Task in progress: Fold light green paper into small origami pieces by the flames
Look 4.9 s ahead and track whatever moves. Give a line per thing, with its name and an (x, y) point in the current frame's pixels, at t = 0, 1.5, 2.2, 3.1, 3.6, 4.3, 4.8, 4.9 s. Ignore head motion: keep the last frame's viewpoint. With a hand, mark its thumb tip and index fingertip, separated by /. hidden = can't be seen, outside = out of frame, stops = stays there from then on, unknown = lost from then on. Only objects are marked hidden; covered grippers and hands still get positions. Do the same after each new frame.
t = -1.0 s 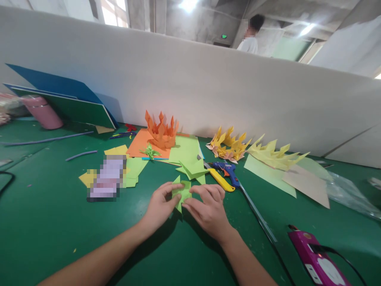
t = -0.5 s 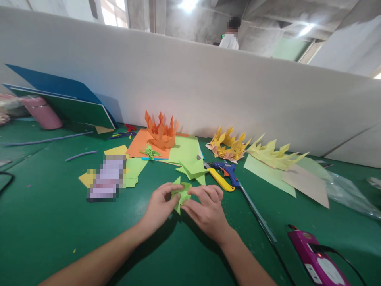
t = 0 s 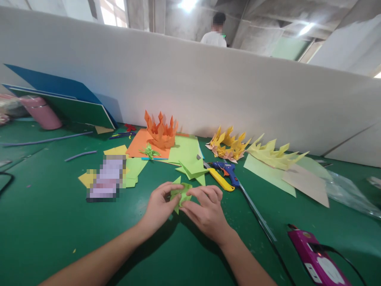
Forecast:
left hand: (180, 195)/(183, 189) (178, 195)/(185, 188) (180, 195)/(184, 185) (179, 193)/(181, 184) (178, 192)/(181, 189) (183, 201)/(193, 194) stops
right hand: (181, 205)/(184, 207) (186, 194)/(190, 204) (189, 194)/(190, 189) (182, 201)/(192, 188) (181, 203)/(189, 189) (187, 202)/(192, 184) stops

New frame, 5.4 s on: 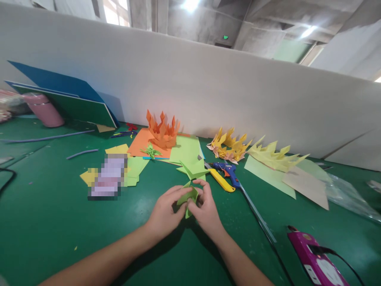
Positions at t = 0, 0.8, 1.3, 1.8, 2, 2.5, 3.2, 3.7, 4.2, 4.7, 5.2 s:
light green folded origami paper: (189, 197) (183, 193) (183, 195) (180, 198) (182, 202) (183, 205) (188, 209) (187, 207) (181, 191) (181, 189) (182, 197)
left hand: (184, 202)/(194, 192) (183, 196)/(185, 182) (184, 198)/(186, 184) (185, 192)/(172, 183) (187, 196)/(177, 184) (187, 199)/(180, 189) (186, 206)/(189, 213) (189, 203)/(195, 203) (182, 192)/(184, 184) (184, 191)/(176, 183) (169, 196)/(181, 202)
right hand: (188, 202)/(193, 185) (194, 187)/(187, 189) (185, 196)/(189, 202) (182, 201)/(189, 205) (186, 197)/(187, 192) (187, 196)/(190, 199) (193, 192)/(198, 201) (194, 186)/(195, 199) (183, 194)/(192, 207) (183, 197)/(189, 203) (195, 198)/(186, 201)

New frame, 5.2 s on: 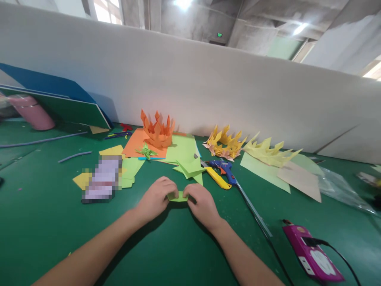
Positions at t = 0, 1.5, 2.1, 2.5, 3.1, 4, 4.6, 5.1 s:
left hand: (165, 196)/(178, 202) (175, 208)/(171, 211) (174, 200)/(172, 205) (174, 199)/(173, 203) (174, 198)/(171, 203) (173, 197)/(169, 202) (172, 202)/(172, 206) (171, 199)/(170, 205)
right hand: (192, 197)/(183, 201) (181, 208)/(180, 209) (186, 202)/(185, 206) (187, 202)/(186, 207) (187, 202)/(186, 207) (187, 200)/(186, 205) (186, 204)/(186, 208) (188, 202)/(187, 205)

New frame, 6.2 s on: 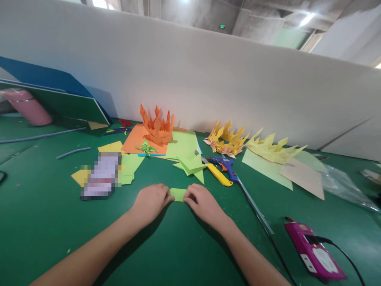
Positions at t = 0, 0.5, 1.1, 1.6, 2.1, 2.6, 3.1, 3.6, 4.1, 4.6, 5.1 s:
light green folded origami paper: (177, 195) (177, 194) (181, 194) (182, 196) (181, 196) (180, 198) (180, 199) (179, 198) (182, 198) stops
left hand: (171, 196)/(167, 199) (170, 199)/(166, 200) (173, 194)/(175, 200) (176, 200)/(178, 206) (175, 196)/(177, 199) (175, 195)/(174, 202) (172, 198)/(171, 204) (166, 204)/(170, 207) (169, 204)/(174, 206) (175, 205)/(180, 205) (175, 204)/(182, 203)
right hand: (186, 198)/(188, 203) (187, 198)/(188, 203) (190, 198)/(191, 202) (189, 193)/(183, 187) (185, 193)/(181, 193) (185, 195)/(183, 200) (185, 199)/(182, 201) (185, 203)/(182, 200) (190, 198)/(184, 196) (192, 197)/(185, 195) (187, 195)/(184, 198)

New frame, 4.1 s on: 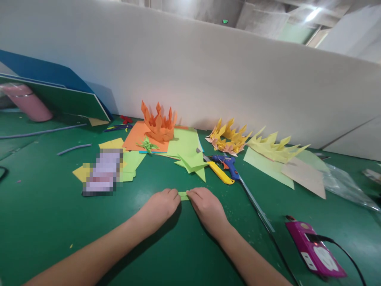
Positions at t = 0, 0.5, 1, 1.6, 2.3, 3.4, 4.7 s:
left hand: (170, 202)/(175, 204) (176, 203)/(181, 202) (176, 202)/(183, 201) (183, 197)/(184, 197) (175, 194)/(179, 193) (171, 198)/(173, 201) (174, 200)/(178, 201)

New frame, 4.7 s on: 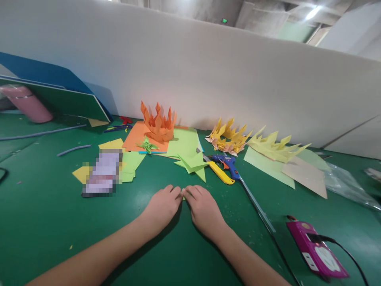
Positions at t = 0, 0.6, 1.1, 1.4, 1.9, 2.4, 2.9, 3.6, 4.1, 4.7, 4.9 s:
light green folded origami paper: (183, 196) (182, 197) (181, 195) (182, 192) (187, 190) (186, 191) (188, 193) (188, 196) (191, 195) (188, 190) (186, 191)
left hand: (174, 200)/(178, 201) (174, 196)/(174, 201) (179, 196)/(178, 198) (180, 192)/(180, 196) (187, 191)/(186, 191) (189, 185)/(184, 192) (193, 186)/(188, 192) (192, 189)/(183, 197) (191, 193)/(188, 199) (190, 190)/(185, 194) (189, 189)/(183, 193)
right hand: (189, 199)/(180, 192) (186, 202)/(181, 189) (185, 196)/(181, 196) (189, 193)/(181, 192) (192, 190)/(188, 181) (192, 191)/(186, 182) (194, 191)/(189, 188) (188, 195)/(186, 195) (192, 197)/(188, 193) (189, 194)/(193, 187) (190, 194)/(193, 193)

